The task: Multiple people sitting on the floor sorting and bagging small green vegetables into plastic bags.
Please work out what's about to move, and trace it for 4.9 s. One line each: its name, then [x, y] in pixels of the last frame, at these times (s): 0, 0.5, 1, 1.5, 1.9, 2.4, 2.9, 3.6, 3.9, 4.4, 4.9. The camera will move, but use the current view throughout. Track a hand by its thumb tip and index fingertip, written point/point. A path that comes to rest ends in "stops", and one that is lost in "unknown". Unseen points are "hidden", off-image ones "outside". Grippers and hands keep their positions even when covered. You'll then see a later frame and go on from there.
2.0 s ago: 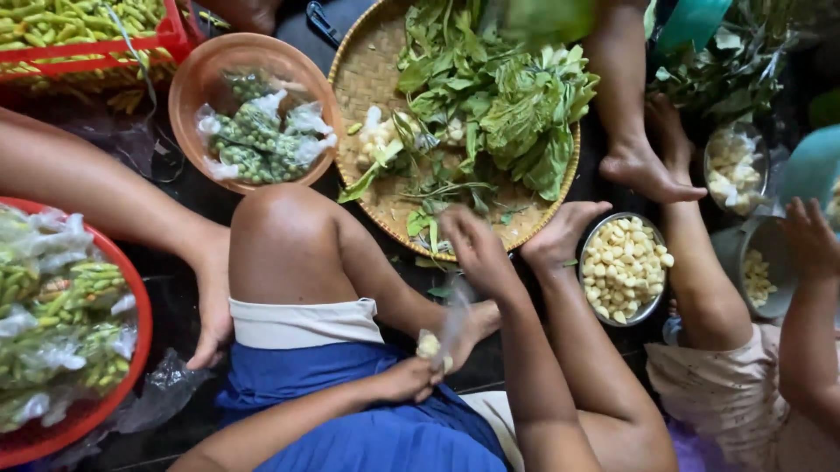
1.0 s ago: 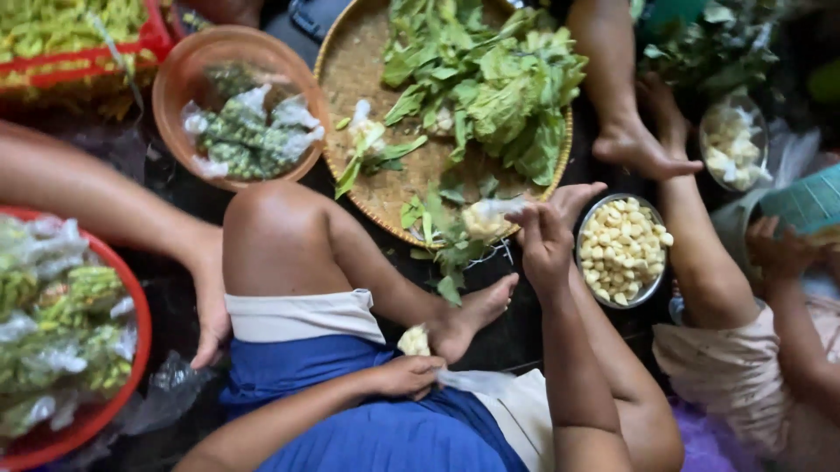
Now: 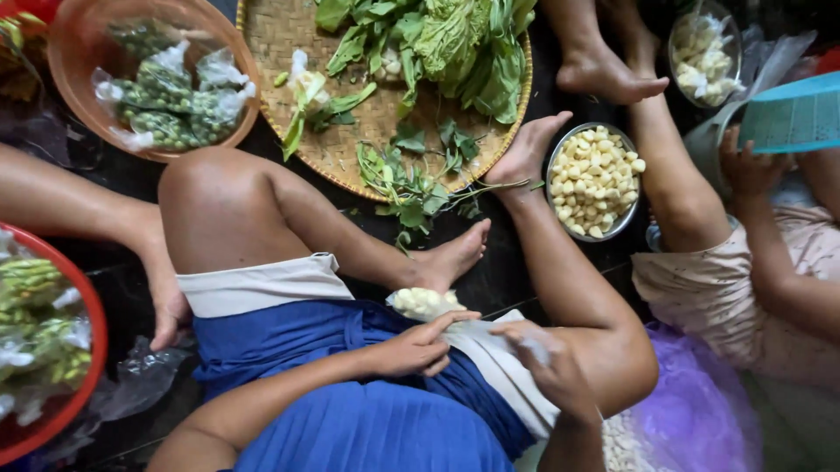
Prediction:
small bag of garlic cloves: [409, 303] [546, 228] [566, 126] [590, 125] stops
small bag of garlic cloves: [441, 305] [555, 230] [532, 140] [536, 136] stops
small bag of garlic cloves: [388, 63] [388, 63] [388, 63] [388, 63] [393, 60] [408, 149] [428, 308] [410, 262] [426, 283] [437, 315] [450, 300]
left hand: [442, 349]/[474, 319] [412, 324]/[438, 315] [417, 333]/[425, 335] [410, 343]/[416, 341] [412, 340]/[416, 339] [406, 312]/[415, 300] [407, 289]/[417, 276] [412, 291]/[425, 273] [418, 289]/[421, 303] [409, 286]/[390, 298] [443, 300]/[464, 281]
right hand: [514, 345]/[500, 341] [671, 220]/[650, 219] [617, 128]/[639, 130] [463, 93]/[458, 77] [383, 61]/[407, 46] [415, 156]/[424, 135] [437, 298]/[430, 275] [426, 282]/[414, 273] [479, 271]/[497, 242] [421, 349]/[417, 316] [468, 301]/[458, 294]

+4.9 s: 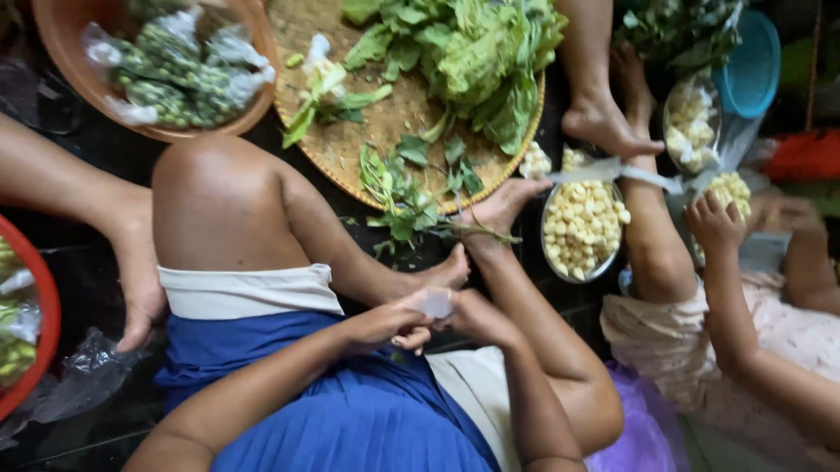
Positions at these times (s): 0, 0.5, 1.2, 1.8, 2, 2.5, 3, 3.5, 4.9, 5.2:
small bag of garlic cloves: [427, 315] [545, 147] [538, 139] stops
small bag of garlic cloves: [322, 76] [322, 76] [331, 128] [405, 284] [404, 277] [411, 274] [406, 299] [567, 188] hidden hidden
leafy green sprig: [409, 210] [409, 210] [409, 210] [409, 210] [409, 210] [409, 210] [409, 210] [409, 210] [454, 107] [383, 52]
left hand: [424, 316]/[446, 299] [376, 276]/[389, 249] [362, 275]/[359, 234] [404, 304]/[412, 264] [406, 304]/[419, 268] [415, 297]/[433, 274] [411, 316]/[420, 302] [404, 309]/[405, 264] [397, 333]/[401, 332] [394, 341]/[398, 338]
right hand: [445, 317]/[436, 309] [528, 134]/[550, 120] [347, 138]/[350, 120] [403, 307]/[393, 290] [410, 304]/[406, 289] [463, 271]/[473, 282] [417, 312]/[418, 274] [595, 203]/[594, 177] [480, 109]/[468, 84] [410, 105]/[395, 55]

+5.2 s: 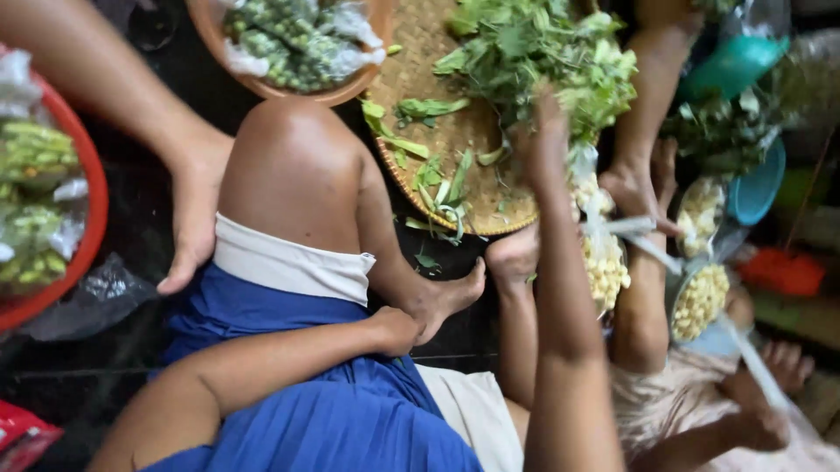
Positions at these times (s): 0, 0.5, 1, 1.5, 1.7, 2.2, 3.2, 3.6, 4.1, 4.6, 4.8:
orange plastic bowl: [291, 31] [285, 8] [487, 26] [480, 252] [489, 250] [490, 260] [554, 173] [508, 271] [482, 285] stops
leafy green sprig: [518, 72] [502, 44] hidden hidden hidden hidden hidden hidden hidden hidden hidden
small bag of green berries: hidden hidden hidden hidden hidden hidden hidden [431, 163] [431, 163] [549, 267] [541, 362]
left hand: [416, 340]/[417, 337] [411, 340]/[414, 336] [413, 340]/[416, 337] [407, 333]/[408, 332] [408, 332]/[410, 326] [410, 323]/[406, 318] [416, 330]/[417, 326] [414, 335]/[414, 331] [423, 349]/[428, 353] [449, 361]/[467, 359] [462, 368]/[491, 351]
right hand: [522, 129]/[533, 81] [356, 62]/[373, 48] [494, 117]/[498, 110] [498, 291]/[511, 277] [504, 288]/[529, 275] [472, 282]/[502, 238] [551, 221]/[541, 190] [556, 275]/[566, 260] [466, 187]/[471, 157] [563, 308]/[571, 302] [543, 393]/[549, 387]

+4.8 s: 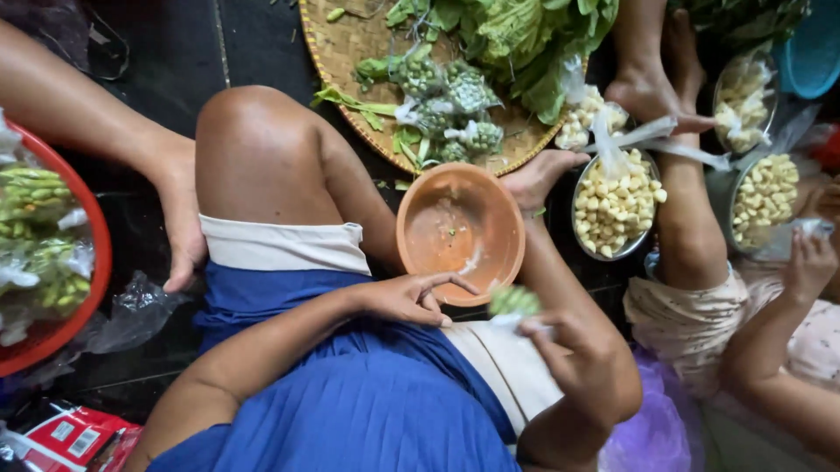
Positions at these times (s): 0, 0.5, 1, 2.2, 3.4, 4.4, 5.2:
small bag of green berries: [513, 300] [473, 314] [442, 287] [367, 184] stops
small bag of green berries: [482, 136] [482, 136] [482, 136] [449, 208] [427, 260] [406, 219] hidden
small bag of green berries: [430, 118] [430, 118] [430, 118] [430, 118] [430, 118] [429, 114] [397, 217]
left hand: [442, 327]/[472, 303] [465, 321]/[468, 337] [440, 294]/[430, 306] [402, 183]/[405, 193] [417, 246]/[405, 269] [393, 230]/[393, 239] [383, 192]/[393, 216]
right hand: [524, 332]/[531, 324] [486, 281]/[486, 284] [476, 142]/[474, 138] [470, 233]/[477, 234] [529, 149]/[530, 145] [440, 113]/[447, 98] [416, 230]/[410, 229]

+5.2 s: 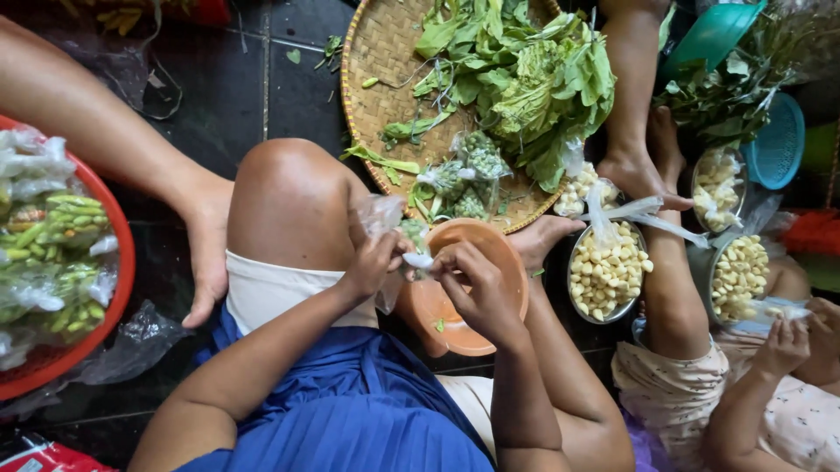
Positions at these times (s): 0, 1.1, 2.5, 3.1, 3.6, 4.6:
small bag of green berries: [417, 256] [423, 286] [443, 175] stops
small bag of green berries: [469, 205] [469, 205] [475, 191] [420, 278] [426, 296] [383, 265]
left hand: [407, 232]/[414, 255] [419, 279]/[399, 285] [366, 253]/[359, 258] [432, 334]/[441, 292] [430, 324]/[433, 319] [395, 298]/[405, 279]
right hand: [439, 269]/[434, 268] [497, 239]/[509, 246] [505, 178]/[502, 167] [454, 309]/[443, 292] [485, 346]/[483, 325] [527, 293]/[568, 218]

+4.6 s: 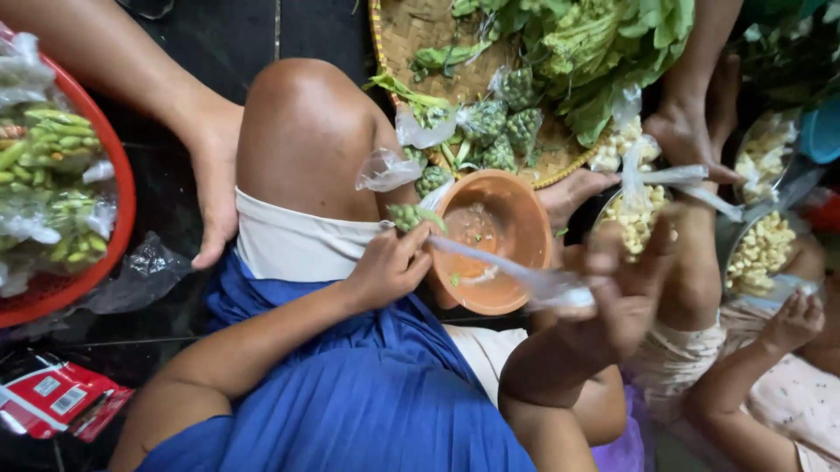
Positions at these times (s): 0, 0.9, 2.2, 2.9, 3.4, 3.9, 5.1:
small bag of green berries: [415, 218] [439, 112] stops
small bag of green berries: [496, 155] [496, 186] [467, 282] [434, 143] stops
small bag of green berries: [517, 87] [517, 87] [517, 87] [517, 87] [530, 94] [539, 224] [440, 315]
left hand: [425, 257]/[438, 236] [433, 255]/[456, 190] [457, 313]/[464, 300] [422, 216]/[436, 208] [415, 209]/[417, 209] [415, 244]/[421, 220] [441, 286]/[449, 234]
right hand: [588, 280]/[657, 200] [532, 194]/[540, 172] [619, 298]/[623, 302] [607, 135]/[590, 140] [516, 101]/[518, 89] [567, 232]/[561, 241] [545, 241]/[544, 247]

